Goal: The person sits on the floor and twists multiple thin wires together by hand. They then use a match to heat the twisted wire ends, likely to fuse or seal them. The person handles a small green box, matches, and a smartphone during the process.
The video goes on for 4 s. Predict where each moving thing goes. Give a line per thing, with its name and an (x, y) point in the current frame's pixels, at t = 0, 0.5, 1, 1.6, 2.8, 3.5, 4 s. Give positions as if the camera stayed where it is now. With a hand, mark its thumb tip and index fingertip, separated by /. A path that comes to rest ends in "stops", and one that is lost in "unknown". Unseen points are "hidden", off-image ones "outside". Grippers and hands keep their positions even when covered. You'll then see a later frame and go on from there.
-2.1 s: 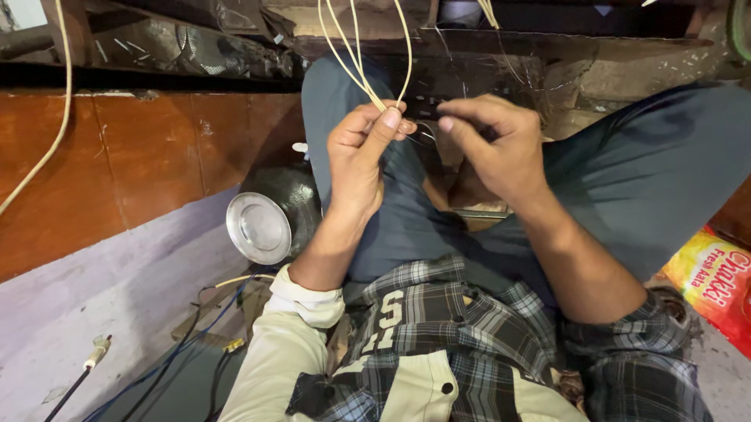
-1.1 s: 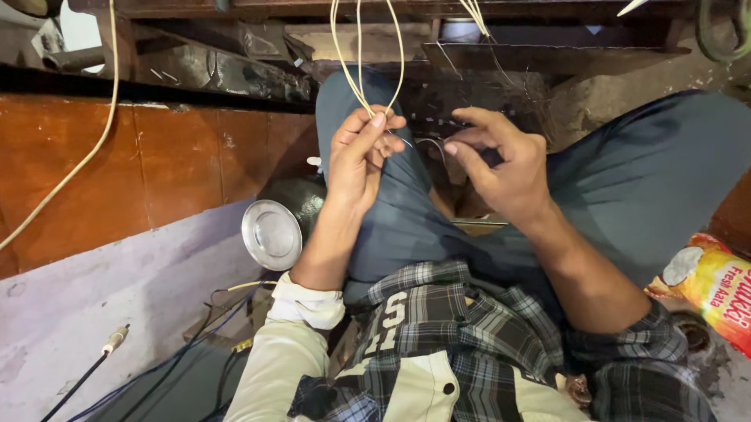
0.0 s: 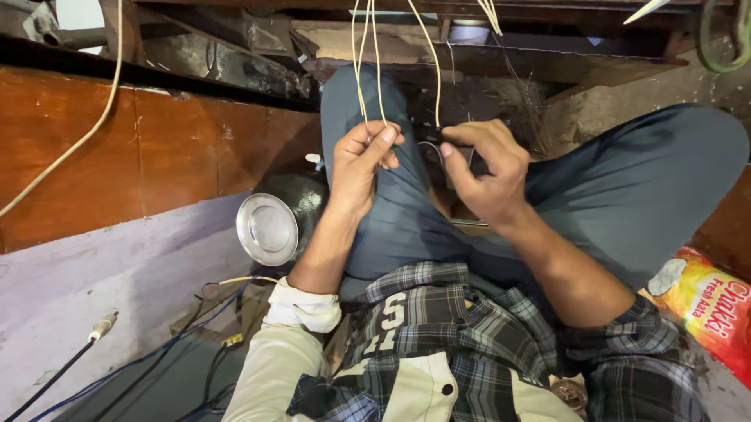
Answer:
motor stator with cream wire leads: (371, 80) (379, 86) (383, 89) (383, 87) (370, 48) outside outside
left hand: (388, 132)/(396, 130) (399, 137)/(400, 140) (404, 136)/(406, 138) (405, 132)/(405, 137) (398, 118)/(403, 114) outside outside
right hand: (447, 145)/(451, 129) (420, 161)/(412, 152) (419, 152)/(417, 154) (419, 155)/(417, 155) (434, 121)/(437, 108) (524, 131)/(528, 115) (537, 115)/(543, 103)

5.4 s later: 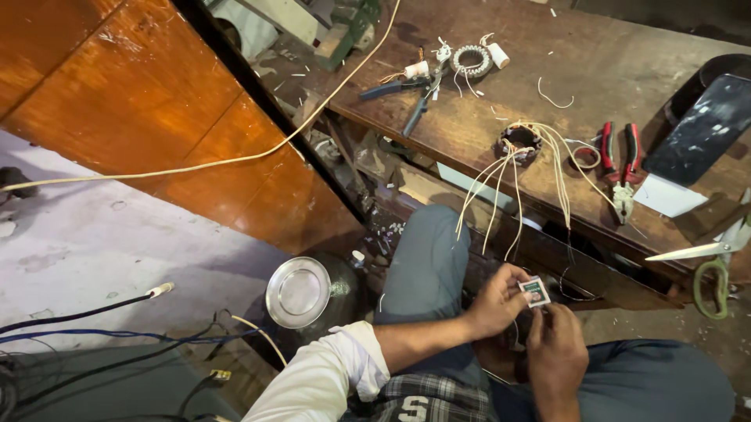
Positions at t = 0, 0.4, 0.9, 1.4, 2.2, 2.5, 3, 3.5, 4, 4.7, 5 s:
small green and white matchbox: (534, 292) (531, 292) (534, 291) (537, 291) (546, 313) (524, 313) (508, 312) (490, 302) (488, 296) (490, 289) (489, 270)
wooden matchstick: hidden hidden hidden hidden hidden (542, 319) (536, 314) (527, 297) (534, 321) (523, 284) (528, 282)
left hand: (529, 293)/(527, 279) (532, 292)/(527, 276) (534, 289)/(533, 271) (538, 291)/(538, 275) (545, 317)/(549, 297) (522, 317)/(530, 299) (490, 309)/(508, 296) (475, 297)/(485, 285) (475, 295)/(486, 284) (478, 282)/(489, 273) (480, 270)/(487, 259)
right hand: (536, 308)/(547, 301) (533, 310)/(538, 302) (545, 327)/(560, 321) (555, 313)/(555, 300) (564, 329)/(569, 312) (541, 329)/(549, 311) (552, 310)/(551, 300) (540, 299)/(542, 290) (538, 315)/(541, 313) (530, 291)/(530, 281) (540, 287)/(540, 278)

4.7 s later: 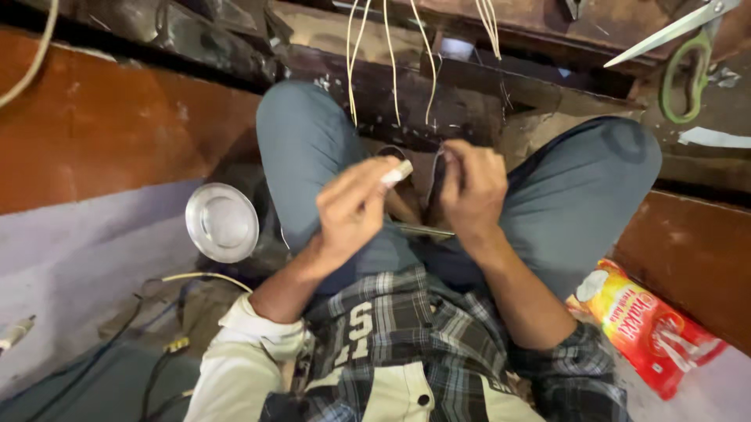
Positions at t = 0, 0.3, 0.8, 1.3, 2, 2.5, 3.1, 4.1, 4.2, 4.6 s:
motor stator with cream wire leads: (385, 53) (385, 53) (385, 53) (385, 53) (385, 53) (407, 62) (415, 63) (417, 7) stops
small green and white matchbox: (397, 173) (391, 148) (300, 18) hidden hidden hidden hidden hidden hidden hidden
wooden matchstick: (442, 147) (448, 142) (446, 137) (442, 137) (434, 133) (432, 138) (433, 136) (591, 150) (737, 163) hidden
left hand: (381, 168)/(390, 154) (380, 150)/(385, 134) (311, 15)/outside (321, 24)/outside (392, 109)/(435, 105) (395, 109)/(446, 119) (395, 108)/(445, 118) (388, 107)/(432, 108) (390, 106)/(433, 108) (404, 120)/(406, 103)
right hand: (452, 153)/(450, 142) (463, 145)/(462, 133) (454, 139)/(453, 123) (451, 141)/(448, 125) (446, 139)/(442, 122) (442, 140)/(438, 125) (444, 137)/(438, 124) (609, 165)/(618, 152) (744, 179)/outside (635, 157)/(723, 153)

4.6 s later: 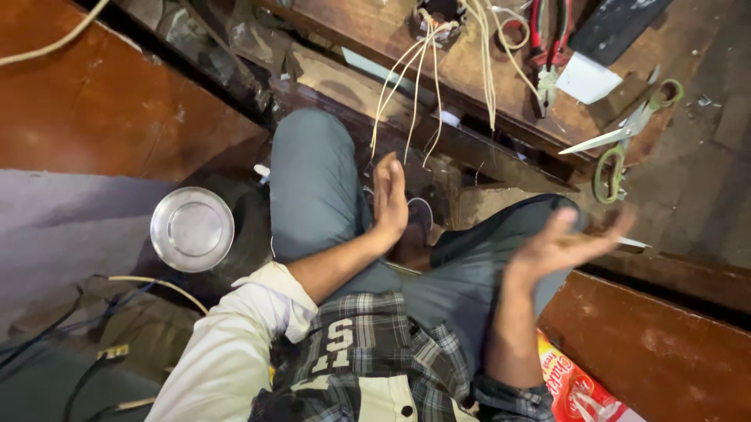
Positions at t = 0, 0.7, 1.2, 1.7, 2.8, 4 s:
motor stator with cream wire leads: (432, 49) (412, 42) (425, 51) outside outside outside
black smartphone: (616, 26) (616, 26) (616, 26) (616, 26) (667, 32) (487, 184)
left hand: (394, 168)/(393, 155) (391, 103)/(385, 88) (371, 113)/(366, 86) (361, 167)/(321, 118) (408, 134)/(382, 100) (438, 132)/(498, 158)
right hand: (573, 215)/(629, 217) (447, 57)/outside (435, 64)/outside outside (586, 58)/(685, 42) (449, 199)/(521, 169)

